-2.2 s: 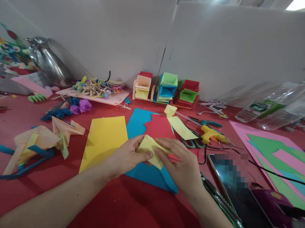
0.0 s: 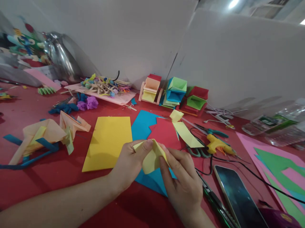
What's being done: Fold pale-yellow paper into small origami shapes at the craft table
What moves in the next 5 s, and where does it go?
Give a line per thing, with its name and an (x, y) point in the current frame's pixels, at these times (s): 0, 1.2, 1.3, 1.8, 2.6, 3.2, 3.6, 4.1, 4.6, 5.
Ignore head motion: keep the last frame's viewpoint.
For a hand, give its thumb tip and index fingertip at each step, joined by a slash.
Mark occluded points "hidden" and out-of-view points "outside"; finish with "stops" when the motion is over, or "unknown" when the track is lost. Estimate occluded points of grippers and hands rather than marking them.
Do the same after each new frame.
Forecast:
folded pale-yellow origami paper: (152, 156) (151, 151) (154, 158) (159, 156) (154, 158) (157, 172) (159, 181) (161, 181) (169, 172) (161, 169)
left hand: (154, 141)/(155, 154) (157, 142)/(163, 147) (161, 148)/(165, 155) (162, 150)/(163, 151) (159, 147)/(151, 152) (158, 147)/(149, 158) (162, 156)/(152, 170) (161, 175)/(157, 164) (165, 168)/(163, 147) (158, 148)/(159, 153)
right hand: (164, 160)/(160, 145) (163, 166)/(155, 150) (168, 159)/(164, 146) (169, 153)/(167, 149) (168, 160)/(164, 157) (163, 159)/(160, 146) (163, 158)/(156, 154) (165, 157)/(157, 153) (178, 148)/(172, 146) (174, 152)/(171, 148)

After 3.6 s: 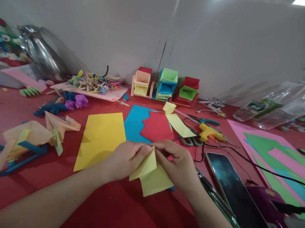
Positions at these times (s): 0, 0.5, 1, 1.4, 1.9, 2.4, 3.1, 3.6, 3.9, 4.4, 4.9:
folded pale-yellow origami paper: (151, 171) (153, 172) (160, 161) (152, 160) (156, 164) (150, 162) (144, 159) (145, 151) (147, 153) (150, 152) (154, 146)
left hand: (152, 147)/(144, 162) (153, 166)/(150, 156) (155, 159)/(154, 138) (148, 140)/(150, 145) (140, 143)/(152, 142) (148, 142)/(143, 147) (149, 142)/(143, 149) (150, 141)/(152, 142) (150, 143)/(149, 149) (150, 145)/(143, 155) (148, 145)/(150, 149)
right hand: (154, 149)/(147, 146) (156, 148)/(148, 145) (168, 138)/(163, 136) (164, 142)/(161, 138) (164, 144)/(161, 143) (165, 145)/(156, 142) (159, 159)/(159, 156) (158, 145)/(160, 148) (158, 145)/(160, 148) (159, 146)/(160, 141) (159, 148)/(161, 144)

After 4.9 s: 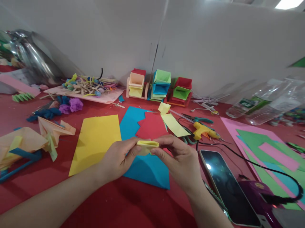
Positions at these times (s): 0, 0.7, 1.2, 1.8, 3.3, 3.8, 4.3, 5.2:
folded pale-yellow origami paper: (147, 147) (142, 153) (144, 167) (145, 158) (154, 131) (153, 130) (152, 132) (151, 133)
left hand: (141, 146)/(144, 150) (138, 141)/(146, 147) (148, 154)/(142, 145) (141, 141)/(145, 146) (147, 147)/(153, 150) (148, 145)/(153, 148) (149, 146)/(152, 149) (147, 144)/(153, 144)
right hand: (151, 148)/(153, 144) (149, 150)/(149, 140) (141, 171)/(139, 141) (153, 145)/(149, 144) (151, 145)/(150, 134) (151, 144)/(147, 132) (151, 144)/(146, 134) (151, 145)/(146, 136)

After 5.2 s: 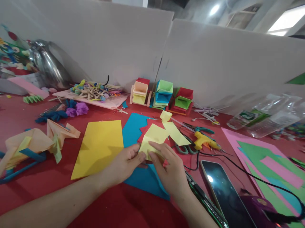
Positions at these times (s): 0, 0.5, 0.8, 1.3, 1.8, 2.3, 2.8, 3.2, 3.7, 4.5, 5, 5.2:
folded pale-yellow origami paper: (153, 141) (152, 144) (151, 142) (151, 142) (152, 156) (148, 156) (143, 152) (146, 155) (142, 164) (143, 157) (147, 150) (151, 147)
left hand: (149, 152)/(154, 152) (149, 152)/(155, 154) (147, 150)/(154, 156) (142, 145)/(151, 145) (144, 146)/(150, 151) (137, 148)/(150, 155) (142, 147)/(149, 152) (148, 159)/(153, 163) (152, 160)/(153, 166) (148, 170)/(153, 157) (148, 156)/(142, 131) (147, 159)/(147, 134)
right hand: (152, 153)/(148, 144) (150, 155)/(145, 145) (151, 153)/(146, 146) (154, 149)/(154, 144) (153, 153)/(150, 144) (163, 156)/(149, 144) (156, 158)/(153, 143) (157, 158)/(152, 151) (154, 156)/(151, 152) (155, 151)/(153, 147) (156, 154)/(155, 151) (156, 152)/(158, 148)

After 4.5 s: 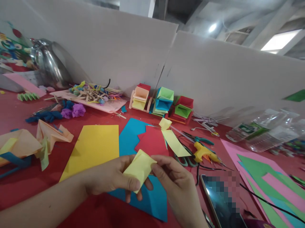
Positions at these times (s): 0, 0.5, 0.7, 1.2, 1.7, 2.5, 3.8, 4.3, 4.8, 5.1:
folded pale-yellow origami paper: (140, 170) (144, 161) (149, 158) (150, 154) (143, 161) (137, 174) (136, 193) (138, 184) (135, 187) (135, 188)
left hand: (145, 187)/(150, 170) (145, 169)/(139, 139) (144, 173)/(145, 144) (143, 160)/(140, 163) (145, 166)/(141, 153) (150, 180)/(147, 191) (153, 213)/(146, 206) (145, 193)/(147, 195) (154, 199)/(149, 204) (154, 202)/(149, 211)
right hand: (153, 163)/(151, 158) (153, 167)/(153, 163) (154, 164)/(156, 160) (156, 164)/(159, 173) (152, 167)/(153, 168) (149, 174)/(146, 170) (147, 181)/(143, 187) (140, 190)/(139, 187) (140, 185)/(143, 189) (140, 186)/(136, 189)

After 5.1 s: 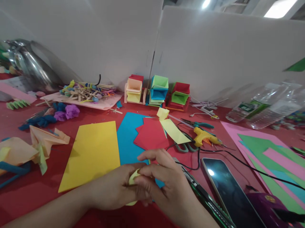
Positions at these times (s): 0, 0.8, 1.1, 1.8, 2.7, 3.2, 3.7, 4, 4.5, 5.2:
folded pale-yellow origami paper: (134, 180) (136, 185) (136, 187) (145, 188) (139, 155) (147, 151) (144, 159) (144, 159) (142, 163) (140, 166)
left hand: (154, 190)/(151, 199) (158, 200)/(155, 210) (153, 190)/(153, 202) (146, 168)/(131, 182) (136, 146)/(142, 149) (143, 154)/(146, 141) (138, 145)/(139, 157) (136, 144)/(142, 158) (133, 143)/(146, 150) (138, 153)/(144, 160)
right hand: (138, 177)/(135, 180) (140, 177)/(137, 180) (137, 179)/(135, 184) (148, 163)/(150, 170) (137, 169)/(141, 148) (152, 150)/(150, 142) (146, 155)/(145, 153) (151, 161)/(142, 151) (152, 161)/(142, 152) (151, 157)/(143, 151)

